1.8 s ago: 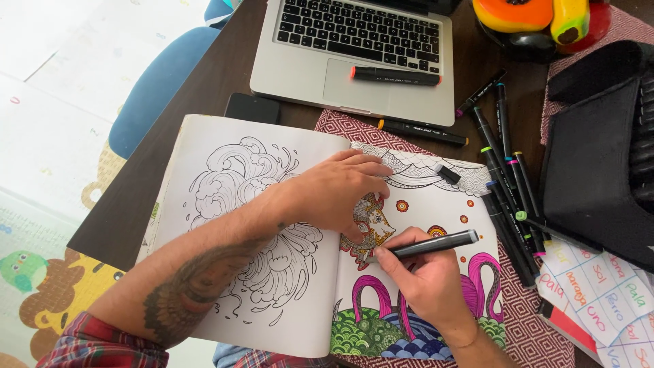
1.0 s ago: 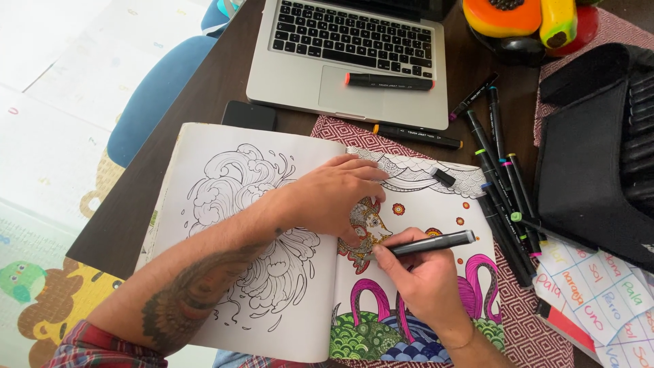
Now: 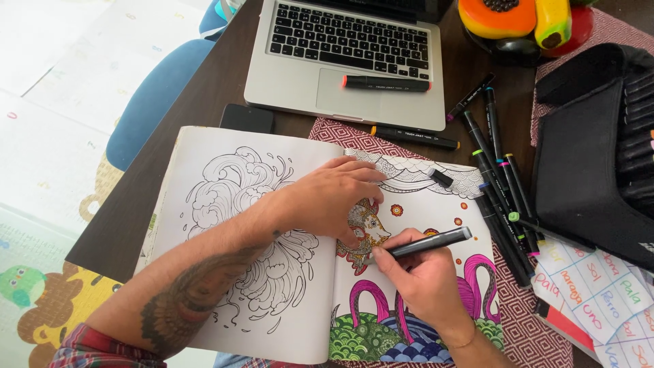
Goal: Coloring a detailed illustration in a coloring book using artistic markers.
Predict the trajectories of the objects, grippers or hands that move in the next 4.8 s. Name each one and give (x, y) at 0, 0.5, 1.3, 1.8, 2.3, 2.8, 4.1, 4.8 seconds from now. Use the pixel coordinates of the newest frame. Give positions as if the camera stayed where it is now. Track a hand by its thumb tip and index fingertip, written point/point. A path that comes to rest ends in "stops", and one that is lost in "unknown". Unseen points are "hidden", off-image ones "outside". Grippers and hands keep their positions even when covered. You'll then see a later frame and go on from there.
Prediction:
black marker with gray end: (422, 244) (423, 243) (425, 242) (425, 242) (426, 241) (423, 244) (446, 287) (464, 232)
left hand: (347, 249)/(378, 203) (347, 249)/(378, 203) (346, 248)/(377, 204) (347, 249)/(378, 204) (347, 248)/(380, 204) (347, 249)/(379, 205) (365, 295)/(358, 243) (374, 304)/(363, 226)
right hand: (377, 256)/(382, 255) (377, 252)/(382, 253) (378, 250)/(383, 251) (380, 247)/(383, 248) (380, 247)/(385, 247) (378, 252)/(383, 253) (414, 272)/(403, 249) (429, 222)/(412, 214)

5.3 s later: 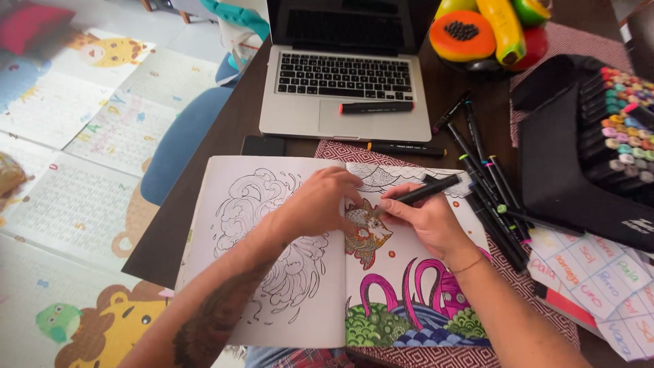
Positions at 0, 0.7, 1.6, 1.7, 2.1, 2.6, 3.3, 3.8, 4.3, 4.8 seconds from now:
black marker with gray end: (420, 194) (411, 187) (408, 193) stops
left hand: (350, 234)/(360, 207) (347, 198)/(355, 188) (350, 208)/(355, 195) stops
right hand: (388, 203)/(385, 199) (372, 199)/(375, 197) (370, 205)/(374, 204) stops

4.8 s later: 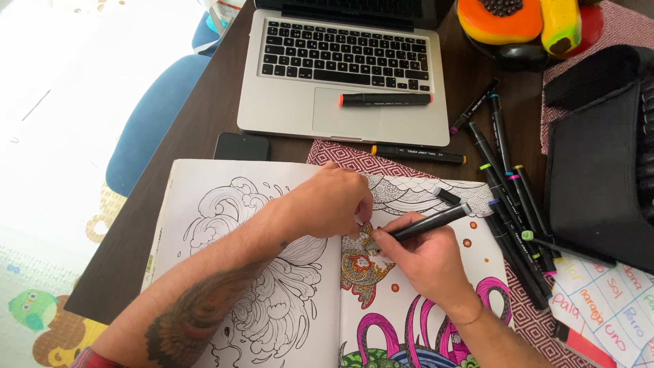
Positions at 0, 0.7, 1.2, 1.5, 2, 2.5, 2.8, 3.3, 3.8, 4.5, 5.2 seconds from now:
black marker with gray end: (423, 225) (420, 224) (420, 224) (418, 226) (419, 225) (418, 225) (417, 225) (417, 223) (416, 224) (436, 220) (420, 231)
right hand: (378, 238)/(384, 238) (374, 237)/(379, 236) (374, 237)/(378, 235) (373, 239)/(377, 237) (373, 237)/(377, 236) (373, 238)/(377, 237) (372, 238)/(374, 236) (373, 238)/(377, 236) (371, 235)/(375, 233) (393, 228)/(392, 220) (376, 243)/(379, 243)

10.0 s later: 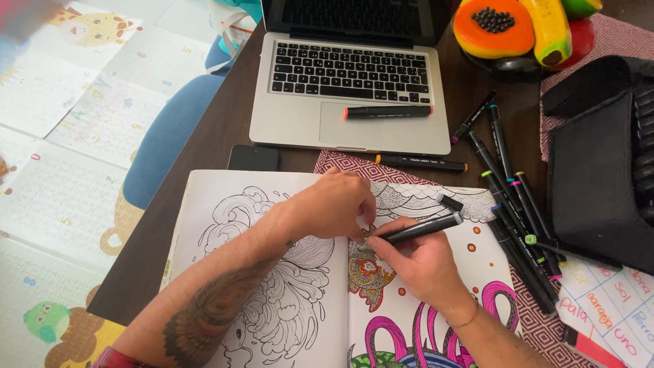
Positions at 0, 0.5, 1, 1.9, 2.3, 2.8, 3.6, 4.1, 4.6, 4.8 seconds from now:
left hand: (357, 245)/(366, 224) (357, 246)/(366, 224) (356, 242)/(366, 224) (352, 247)/(373, 199) (351, 246)/(370, 203) stops
right hand: (374, 245)/(376, 239) (375, 243)/(376, 240) (376, 243)/(378, 240) (390, 244)/(386, 241) (380, 234)/(379, 232) (374, 245)/(377, 239) stops

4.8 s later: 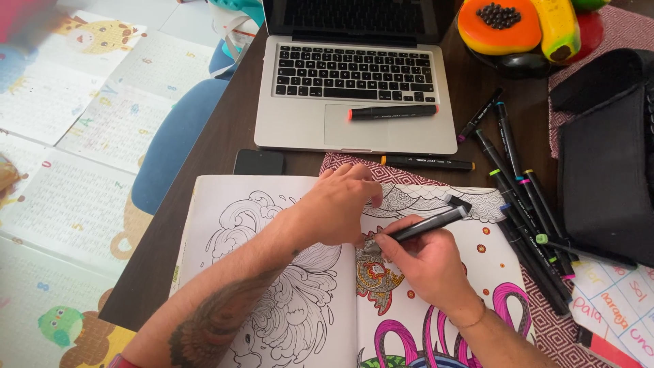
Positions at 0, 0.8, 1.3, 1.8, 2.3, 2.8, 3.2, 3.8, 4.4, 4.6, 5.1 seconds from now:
black marker with gray end: (420, 227) (418, 231) (418, 232) (417, 232) (421, 230) (420, 230) (417, 238) (414, 238) (418, 235) (436, 229) (421, 232)
right hand: (381, 242)/(385, 239) (378, 245)/(382, 240) (377, 247)/(380, 242) (377, 248)/(380, 243) (382, 245)/(385, 243) (380, 246)/(382, 242) (376, 250)/(381, 246) (374, 249)/(379, 249) (376, 247)/(381, 247) (399, 235)/(400, 236) (381, 246)/(385, 244)

